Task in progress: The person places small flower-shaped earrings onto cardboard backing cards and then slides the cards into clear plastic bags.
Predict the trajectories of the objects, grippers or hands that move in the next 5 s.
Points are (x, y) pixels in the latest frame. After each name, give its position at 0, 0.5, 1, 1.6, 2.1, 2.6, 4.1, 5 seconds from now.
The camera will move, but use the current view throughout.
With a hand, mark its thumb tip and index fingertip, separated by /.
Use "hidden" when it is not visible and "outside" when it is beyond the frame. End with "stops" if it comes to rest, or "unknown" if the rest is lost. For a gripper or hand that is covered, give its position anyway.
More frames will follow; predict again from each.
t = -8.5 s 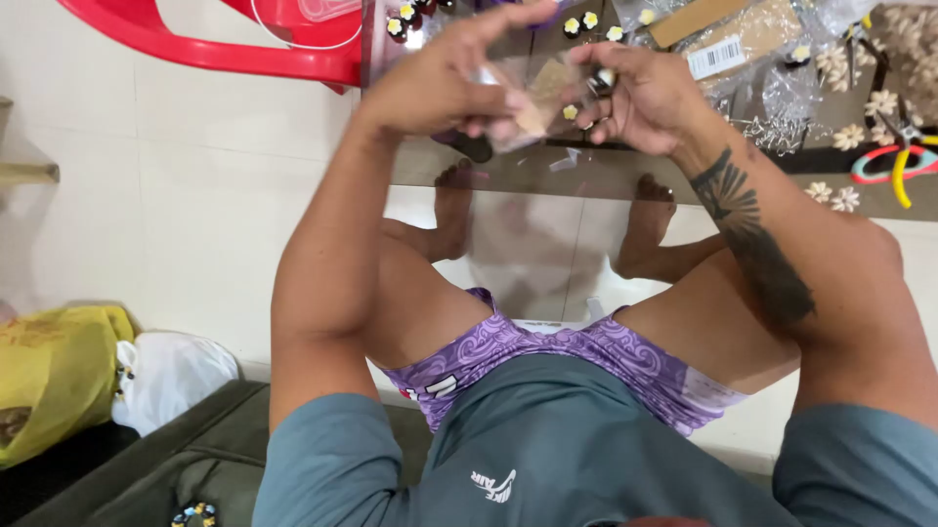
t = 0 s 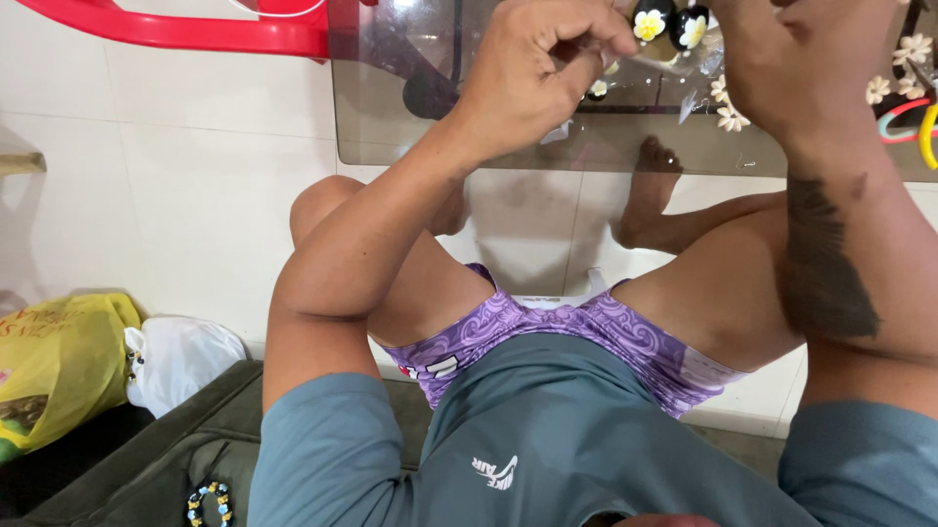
clear plastic bag: (645, 70) (631, 83) (632, 90) (632, 91) (615, 99) (616, 93) (611, 97) (620, 98)
left hand: (593, 53)/(627, 57) (591, 61)/(629, 64) (593, 68)/(629, 73) (615, 62)/(629, 73) (601, 36)/(621, 38) (619, 67)/(639, 72) (607, 69)/(620, 71) (613, 74)/(616, 86)

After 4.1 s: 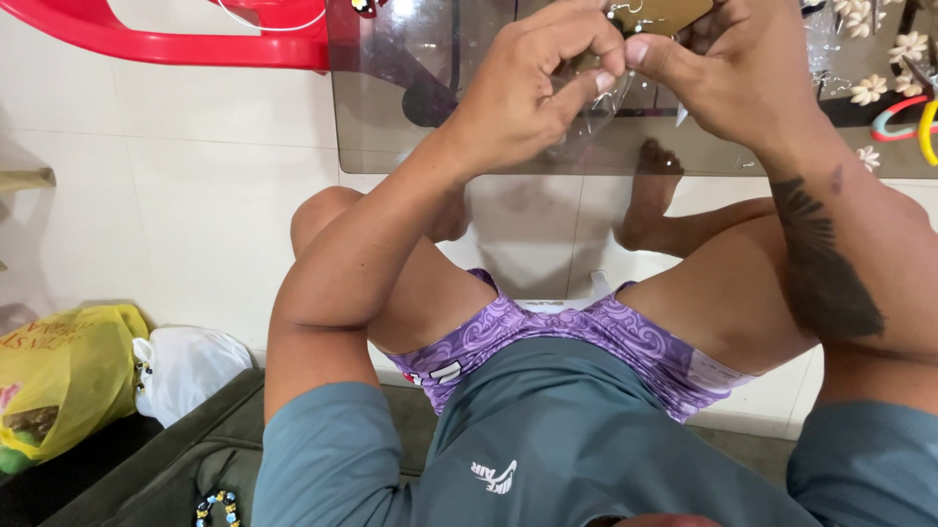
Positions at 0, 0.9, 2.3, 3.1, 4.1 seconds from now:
cardboard card with flower earrings: (660, 18) (663, 24) (654, 42) (614, 71) (618, 55)
clear plastic bag: (604, 102) (613, 104) (614, 94) (604, 91) (620, 60)
left hand: (599, 75)/(612, 77) (605, 80)/(608, 92) (618, 43)/(626, 32) (623, 25)/(647, 19) outside/(635, 19)
right hand: (625, 40)/(712, 68) (635, 25)/(670, 40) (645, 40)/(660, 55) (615, 64)/(624, 75) (641, 41)/(644, 18)

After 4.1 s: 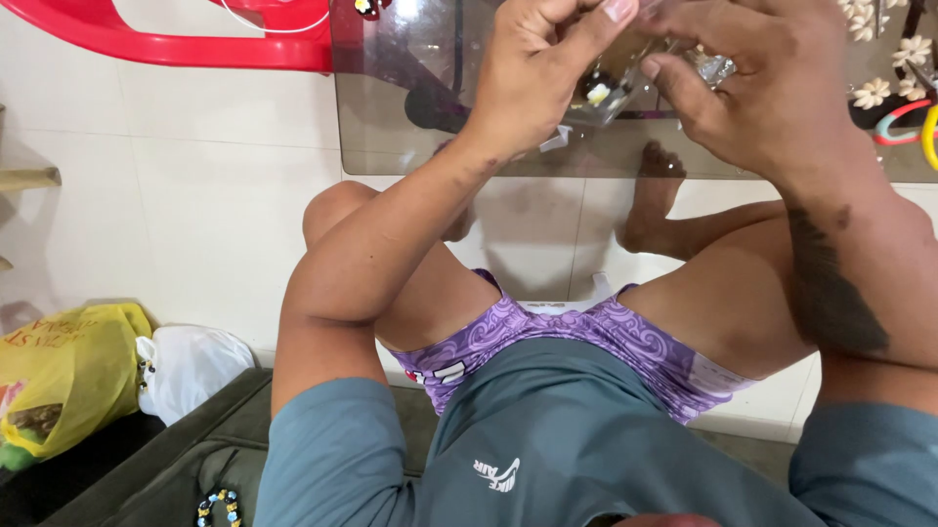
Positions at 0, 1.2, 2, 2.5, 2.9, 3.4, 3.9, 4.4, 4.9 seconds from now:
cardboard card with flower earrings: (621, 62) (683, 14) (680, 4) outside outside (684, 4) outside outside (705, 31)
clear plastic bag: (623, 67) (696, 27) (684, 17) (688, 7) (680, 3) (683, 8) (688, 3) outside (717, 31)
left hand: (625, 6)/(639, 27) (631, 25)/(651, 13) (634, 23)/(656, 4) (664, 25)/outside (662, 6)/outside (672, 15)/(649, 26) (680, 13)/(655, 24) (654, 34)/outside (622, 74)/(687, 11)
right hand: (644, 48)/(647, 25) outside/(778, 11) outside/(741, 23) (711, 9)/(725, 29) (709, 6)/(707, 36) (674, 46)/(713, 46) (678, 38)/(706, 31) (725, 2)/(739, 3) (734, 40)/outside

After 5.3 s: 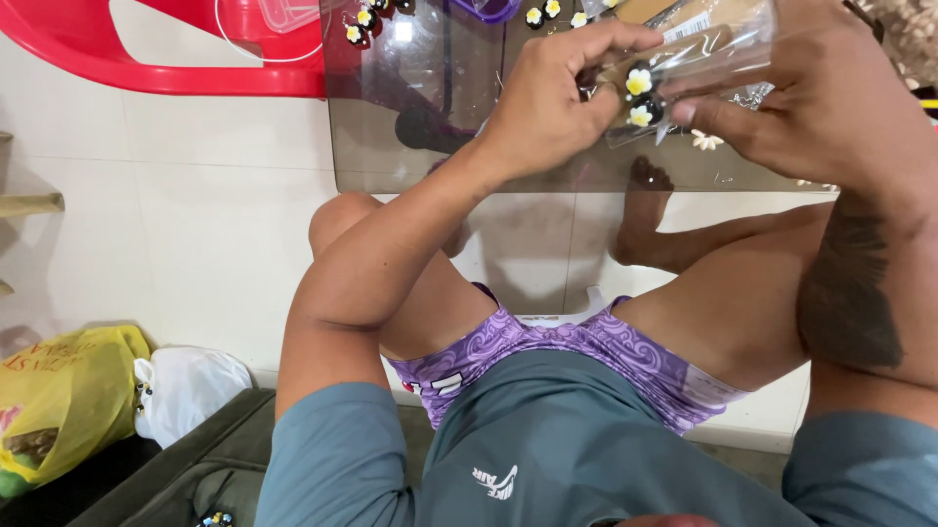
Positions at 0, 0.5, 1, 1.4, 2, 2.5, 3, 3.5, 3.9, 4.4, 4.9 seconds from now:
cardboard card with flower earrings: (667, 76) (668, 78) (670, 75) (659, 36) (656, 34) (678, 38) (659, 67) (635, 69) (612, 82) (620, 102) (630, 104)
clear plastic bag: (689, 70) (690, 69) (685, 68) (667, 38) (670, 33) (683, 36) (667, 52) (652, 49) (627, 73) (633, 93) (642, 94)
left hand: (599, 96)/(656, 46) (653, 125)/(680, 24) (669, 111)/(684, 67) (659, 78)/(651, 39) (660, 78)/(653, 35) (661, 68)/(659, 31) (631, 23)/(648, 17) (624, 22)/(641, 11) (638, 57)/(659, 35) (640, 69)/(645, 81) (648, 73)/(651, 81)
right hand: (674, 106)/(672, 84) (681, 88)/(672, 76) (700, 75)/(704, 76) (740, 8)/(732, 28) (751, 1)/(783, 35) outside/(741, 20) (724, 8)/(720, 34) outside (653, 36)/(655, 4) (677, 40)/(667, 47) (676, 42)/(665, 48)

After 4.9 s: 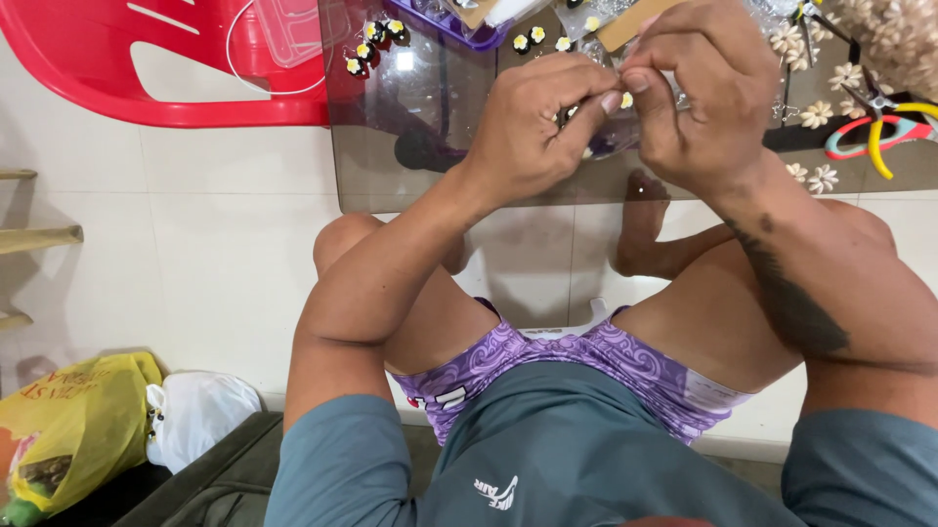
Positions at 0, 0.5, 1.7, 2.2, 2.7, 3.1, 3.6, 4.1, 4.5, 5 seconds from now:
cardboard card with flower earrings: (604, 120) (603, 107) (607, 111) (606, 106) (605, 98) (605, 111) (586, 90) (597, 83) (603, 94) (609, 96)
clear plastic bag: (614, 111) (623, 95) (616, 102) (620, 94) (623, 86) (615, 105) (604, 69) (615, 65) (609, 85) (616, 90)
left hand: (617, 92)/(622, 99) (603, 76)/(623, 62) (610, 84)/(620, 83) (598, 74)/(622, 65) (598, 73)/(614, 60) (607, 82)/(617, 83) (567, 43)/(591, 23) (566, 37)/(590, 15) (586, 52)/outside (592, 42)/(620, 20)
right hand: (639, 64)/(634, 69) (684, 77)/(710, 18) (630, 58)/(635, 66) (663, 48)/(687, 18) (656, 49)/(677, 31) (635, 59)/(629, 66) (896, 21)/(863, 19) (701, 24)/(689, 2) (648, 28)/(624, 30) (671, 14)/outside

